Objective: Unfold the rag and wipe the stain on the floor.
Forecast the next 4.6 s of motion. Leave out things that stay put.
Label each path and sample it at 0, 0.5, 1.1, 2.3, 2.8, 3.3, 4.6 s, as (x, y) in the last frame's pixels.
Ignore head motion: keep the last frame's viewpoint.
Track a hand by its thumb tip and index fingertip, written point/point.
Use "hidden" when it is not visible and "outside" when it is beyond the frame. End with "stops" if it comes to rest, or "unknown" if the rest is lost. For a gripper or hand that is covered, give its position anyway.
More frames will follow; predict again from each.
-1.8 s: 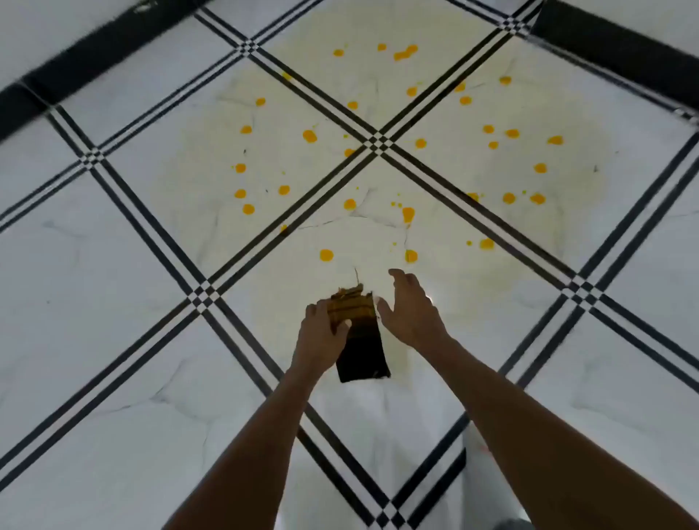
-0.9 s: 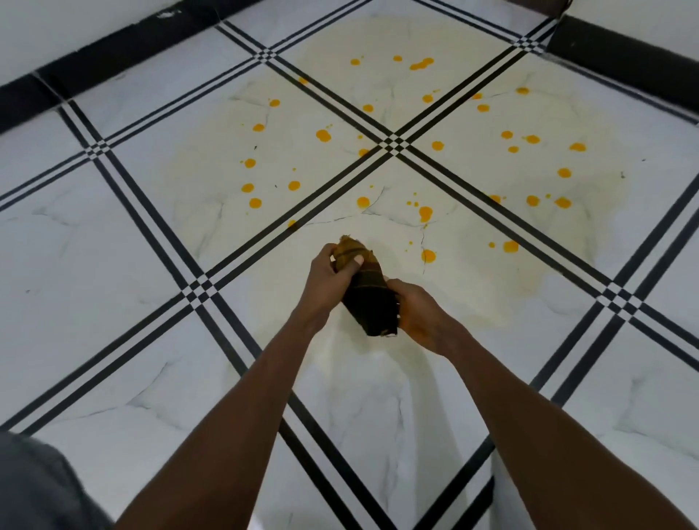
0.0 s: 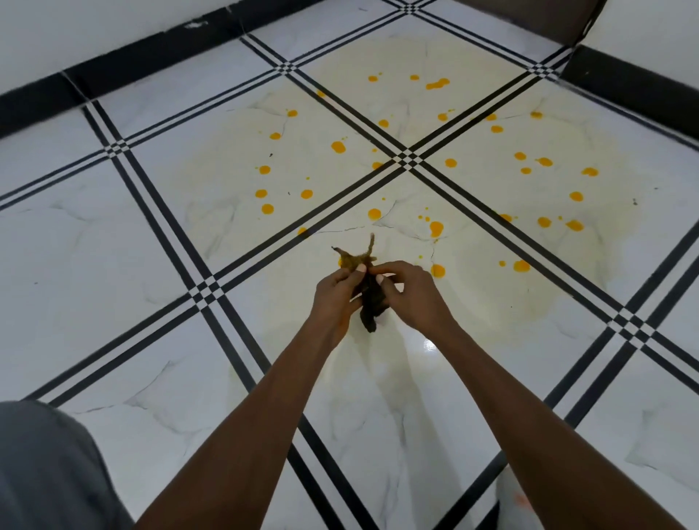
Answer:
orange and dark plaid rag: (366, 283) (374, 291) (399, 287) (438, 302) (433, 272) (365, 226) (370, 251)
left hand: (361, 270)/(367, 269) (375, 272)/(379, 269) (372, 249)/(371, 256) (325, 291)/(325, 286) (320, 286)/(311, 275) (308, 265)/(297, 250) (305, 261)/(277, 249)
right hand: (381, 275)/(373, 270) (383, 278)/(382, 274) (440, 260)/(425, 268) (418, 298)/(424, 275) (411, 275)/(418, 247) (346, 229)/(345, 207) (355, 258)/(338, 238)

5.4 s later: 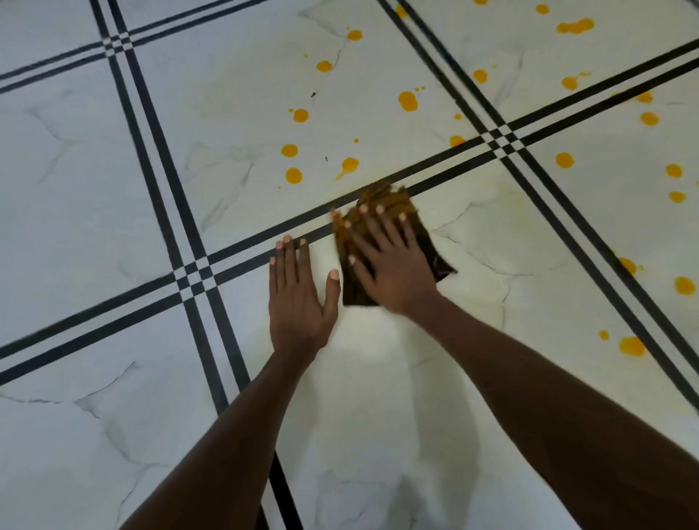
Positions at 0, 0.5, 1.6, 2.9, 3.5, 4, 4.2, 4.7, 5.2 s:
orange and dark plaid rag: (387, 249) (472, 254) (520, 280) (517, 287) (661, 266) (630, 310) (622, 309) (693, 328) (654, 291)
left hand: (330, 272)/(299, 241) (335, 278)/(312, 244) (455, 268)/(453, 233) (502, 268)/(493, 236) (640, 232)/(655, 224) (570, 310)/(564, 305) (550, 265)/(548, 242) (559, 252)/(549, 218) (550, 198)/(536, 179)
right hand: (355, 251)/(355, 218) (437, 249)/(444, 219) (490, 276)/(495, 240) (532, 290)/(527, 262) (693, 263)/outside (654, 342)/(664, 352) (616, 287)/(633, 257) (683, 298)/(696, 272) (629, 277)/(638, 246)

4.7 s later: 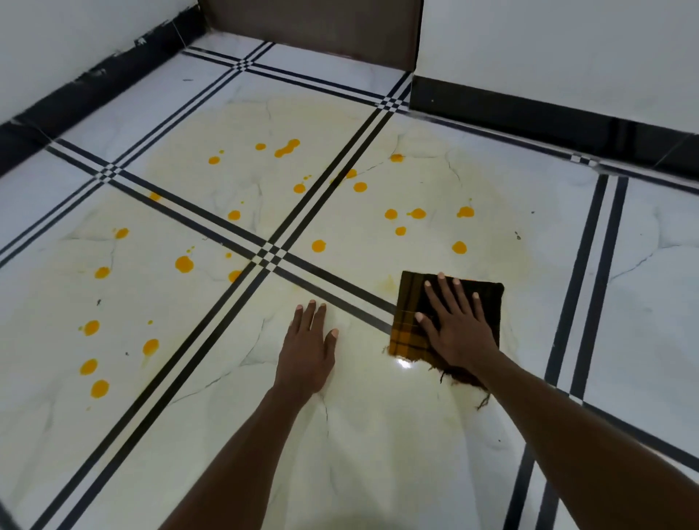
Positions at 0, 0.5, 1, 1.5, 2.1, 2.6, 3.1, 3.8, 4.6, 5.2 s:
orange and dark plaid rag: (447, 326) (411, 314) (414, 254) (377, 256) (355, 218) (336, 232) (308, 228) (349, 221) (334, 277) (344, 250)
left hand: (332, 328)/(318, 302) (306, 291)/(299, 276) (304, 269)/(294, 249) (304, 270)/(294, 247) (305, 270)/(292, 247) (306, 270)/(292, 247) (307, 265)/(279, 246) (317, 265)/(274, 247) (311, 262)/(278, 245) (310, 264)/(281, 246)
right hand: (423, 313)/(431, 281) (388, 316)/(389, 285) (397, 253)/(397, 228) (362, 262)/(356, 236) (343, 230)/(333, 211) (320, 244)/(308, 222) (293, 236)/(281, 217) (339, 233)/(322, 214) (311, 281)/(305, 254) (326, 255)/(319, 231)

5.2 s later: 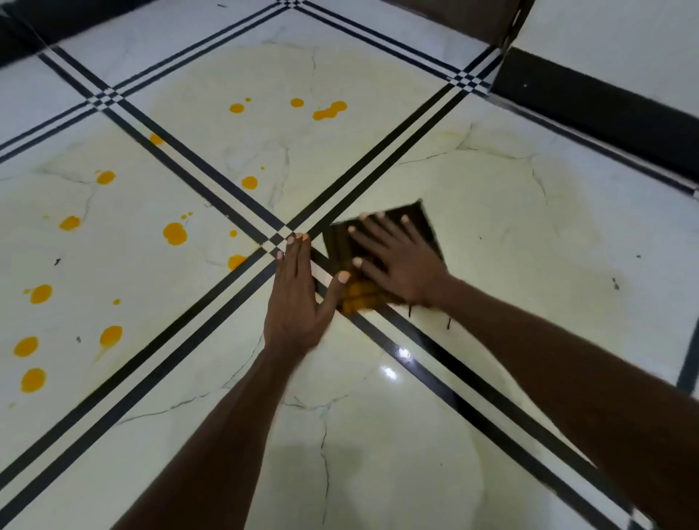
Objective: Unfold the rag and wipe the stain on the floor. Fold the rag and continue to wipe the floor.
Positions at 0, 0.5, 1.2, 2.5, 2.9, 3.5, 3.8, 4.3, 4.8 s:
orange and dark plaid rag: (384, 258) (440, 301) (487, 212) (498, 210) (514, 175) (507, 129) (486, 245) (496, 179) (489, 221)
left hand: (341, 272)/(304, 237) (404, 272)/(390, 267) (494, 183)/(482, 177) (489, 162)/(478, 165) (564, 9)/(555, 20) outside (470, 76)/(452, 84) (429, 135)/(453, 178) (447, 123)/(420, 118)
right hand: (360, 260)/(356, 226) (429, 279)/(425, 253) (524, 227)/(493, 241) (536, 216)/(525, 202) (512, 273)/(536, 273) (542, 140)/(520, 121) (543, 125)/(513, 128) (575, 102)/(533, 105) (573, 157)/(566, 158)

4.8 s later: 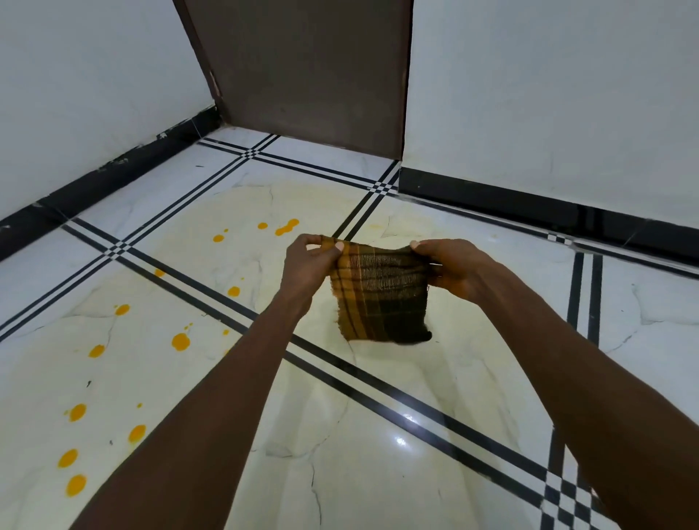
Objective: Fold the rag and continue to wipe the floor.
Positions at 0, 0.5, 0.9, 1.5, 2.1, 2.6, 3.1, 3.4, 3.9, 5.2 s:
orange and dark plaid rag: (381, 292) (381, 265) (379, 269) (376, 294) (272, 141) hidden hidden outside outside (104, 464)
left hand: (342, 245)/(329, 242) (361, 252)/(352, 226) (347, 250)/(346, 247) (341, 238)/(350, 255) (185, 85)/(214, 110) unknown
right hand: (412, 250)/(412, 249) (416, 262)/(414, 231) (416, 250)/(416, 249) (403, 255)/(389, 268) (323, 63)/(300, 87) unknown

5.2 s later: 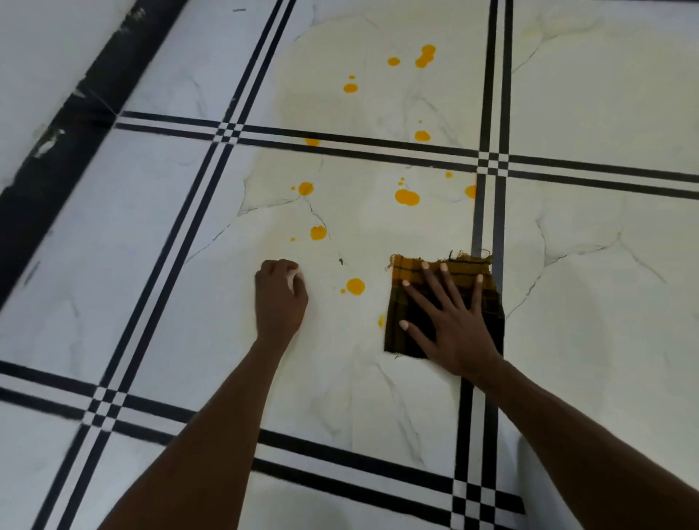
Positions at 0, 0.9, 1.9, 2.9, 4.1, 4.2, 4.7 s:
orange and dark plaid rag: (443, 308) (368, 311) (359, 276) (415, 230) (404, 219) (381, 272) (386, 273)
left hand: (296, 277)/(294, 269) (293, 278)/(283, 254) (289, 279)/(281, 255) (277, 253)/(260, 233) (279, 248)/(254, 233) stops
right hand: (407, 320)/(409, 281) (330, 325)/(332, 286) (327, 288)/(328, 256) (393, 250)/(379, 220) (376, 224)/(377, 196) (352, 286)/(346, 252) (357, 286)/(355, 251)

